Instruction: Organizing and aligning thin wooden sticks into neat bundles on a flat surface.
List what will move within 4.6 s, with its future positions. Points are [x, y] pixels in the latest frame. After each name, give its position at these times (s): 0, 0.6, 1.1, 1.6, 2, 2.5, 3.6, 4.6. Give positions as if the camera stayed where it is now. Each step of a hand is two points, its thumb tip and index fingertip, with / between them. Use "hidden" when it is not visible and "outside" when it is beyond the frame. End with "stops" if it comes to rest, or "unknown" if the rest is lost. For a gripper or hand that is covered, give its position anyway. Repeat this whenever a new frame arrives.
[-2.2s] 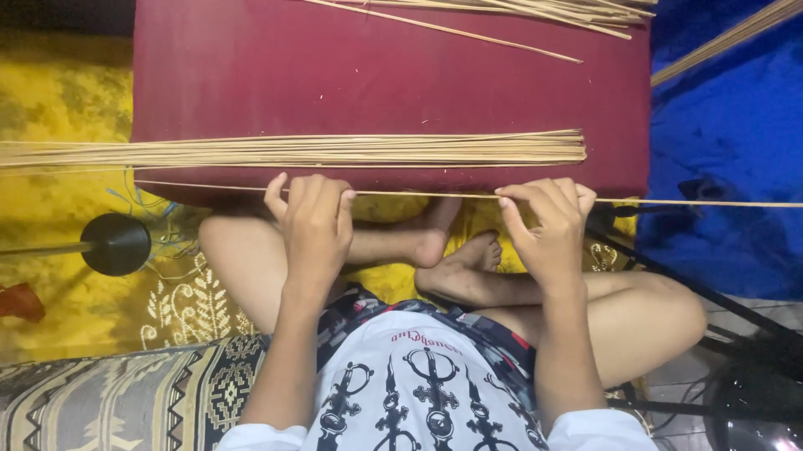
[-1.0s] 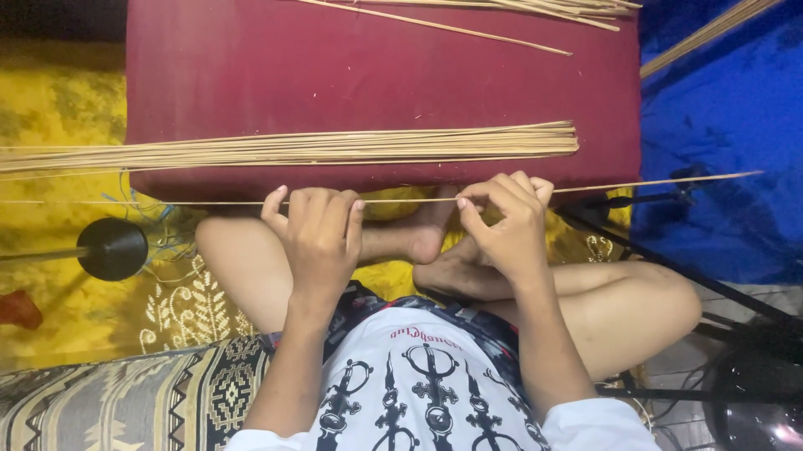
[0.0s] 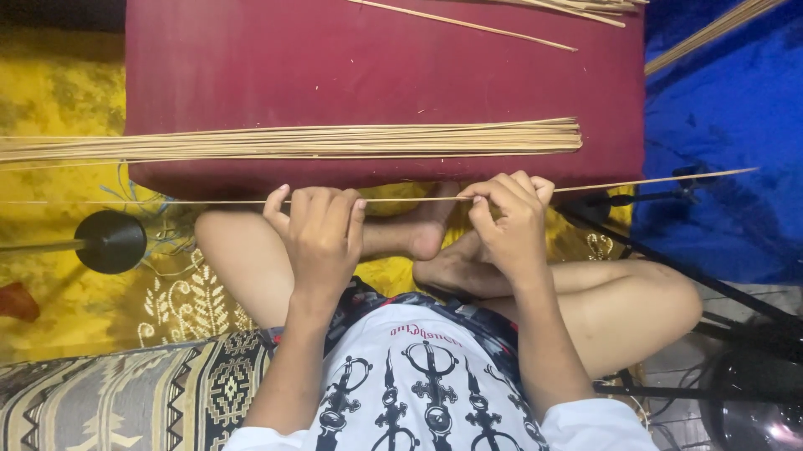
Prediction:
single thin wooden stick: [391, 200] [388, 201] [384, 203] [386, 201] [385, 204] [383, 204] [372, 201] [358, 201]
right hand: [472, 195]/[463, 200] [457, 197]/[453, 195] [448, 201]/[452, 199] [446, 202]/[445, 198] [447, 201]/[446, 199] [445, 198]/[444, 200] stops

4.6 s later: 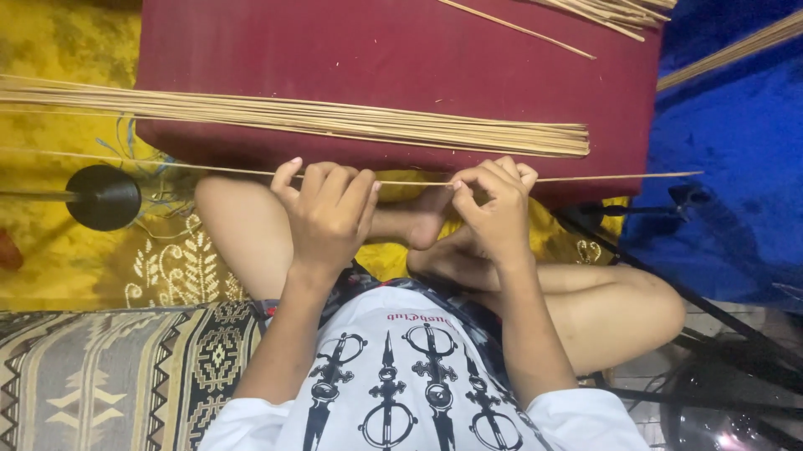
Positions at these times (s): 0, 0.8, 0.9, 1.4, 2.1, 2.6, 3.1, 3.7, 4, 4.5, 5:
single thin wooden stick: [370, 182] [399, 170] [401, 171] [447, 181] [435, 192] [427, 191] [434, 195] [434, 199] [432, 200] [467, 200] [400, 176]
left hand: [374, 174]/[374, 176] [372, 162]/[370, 163] [376, 163]/[373, 163] [450, 186]/[445, 182] [427, 191]/[427, 191] [405, 188]/[405, 186] [410, 192]/[410, 191] [423, 201]/[421, 199] [416, 200]/[415, 200] [398, 193]/[397, 192] [327, 171]/[324, 176]
right hand: [455, 185]/[452, 188] [485, 181]/[474, 170] [487, 180]/[477, 175] [458, 187]/[453, 182] [442, 194]/[437, 190] [454, 199]/[453, 186] [453, 199]/[450, 190] [445, 202]/[441, 196] [447, 205]/[441, 202] [453, 202]/[448, 196] [518, 186]/[522, 174]

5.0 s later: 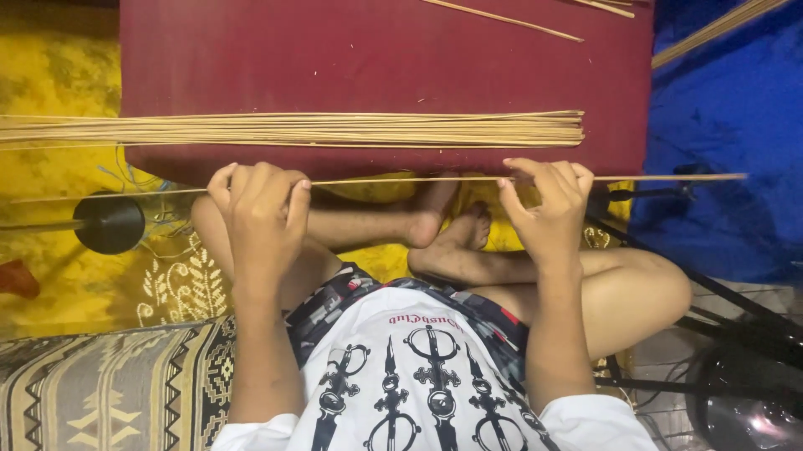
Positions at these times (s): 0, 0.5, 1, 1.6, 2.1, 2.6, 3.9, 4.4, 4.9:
single thin wooden stick: [383, 179] [362, 191] [348, 180] [371, 170] [375, 193] [390, 181] hidden hidden hidden
bundle of thin wooden sticks: [289, 129] [289, 129] [289, 129] [289, 129] [289, 129] [289, 129] [310, 116] [291, 126] [280, 130]
left hand: [308, 181]/[306, 186] [350, 196]/[344, 187] [327, 184]/[321, 175] [296, 177]/[292, 175] [368, 192]/[368, 192] [359, 184]/[359, 181] [307, 120]/[301, 118] [314, 130]/[299, 108] [297, 134]/[296, 136]
right hand: [507, 179]/[508, 166] [473, 185]/[468, 185] [458, 175]/[462, 170] [507, 162]/[508, 168] [459, 189]/[458, 183] [456, 181]/[455, 177] [505, 124]/[500, 116] [486, 150]/[497, 112] [489, 146]/[499, 116]

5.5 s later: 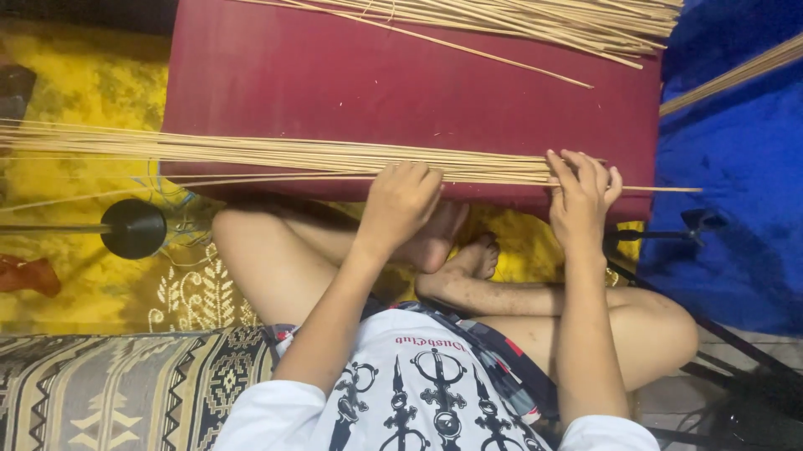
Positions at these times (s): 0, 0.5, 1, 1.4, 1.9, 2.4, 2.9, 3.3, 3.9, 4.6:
single thin wooden stick: [345, 178] [383, 176] hidden hidden hidden hidden hidden hidden hidden hidden
bundle of thin wooden sticks: [301, 154] [302, 154] [312, 150] [313, 151] [312, 155] [324, 153] [328, 146] [333, 147] [330, 147] [336, 142]
left hand: [439, 189]/[434, 185] [363, 175]/[345, 179] [290, 153]/[287, 150] [352, 175]/[337, 134] [352, 168]/[336, 133] [383, 180]/[375, 145] [366, 138]/[347, 151] [352, 135]/[341, 147] [367, 132]/[344, 148] [365, 147]/[347, 145]
right hand: [551, 178]/[549, 157] [537, 190]/[541, 191] [494, 162]/[491, 158] [480, 180]/[485, 148] [492, 191]/[506, 178] [496, 176]/[503, 163] [641, 130]/[593, 112] [606, 140]/[567, 121] [521, 174]/[539, 161] [641, 119]/[600, 95]

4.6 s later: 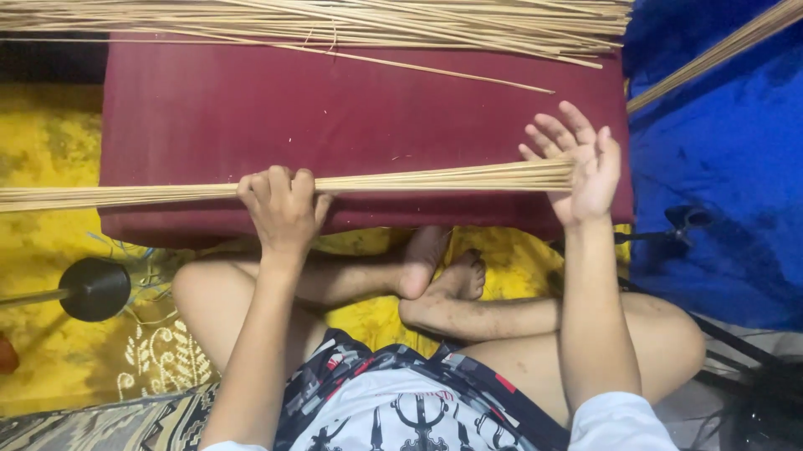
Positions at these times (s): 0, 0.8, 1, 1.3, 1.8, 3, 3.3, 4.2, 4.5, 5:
bundle of thin wooden sticks: [282, 188] [268, 188] [268, 179] [272, 169] [276, 165] [277, 153] [278, 152] [281, 145] stops
left hand: [322, 185]/[303, 185] [334, 193]/[328, 177] [322, 182]/[325, 170] [317, 178]/[321, 167] [328, 173]/[330, 159] [324, 162]/[322, 158] [322, 163]/[318, 156] [323, 156]/[321, 146] stops
right hand: [608, 127]/[562, 106] [482, 186]/[481, 171] [492, 179]/[496, 173] [505, 177]/[501, 165] [512, 175]/[507, 161] [514, 166]/[511, 161] [514, 162]/[508, 159] [527, 160]/[511, 147] stops

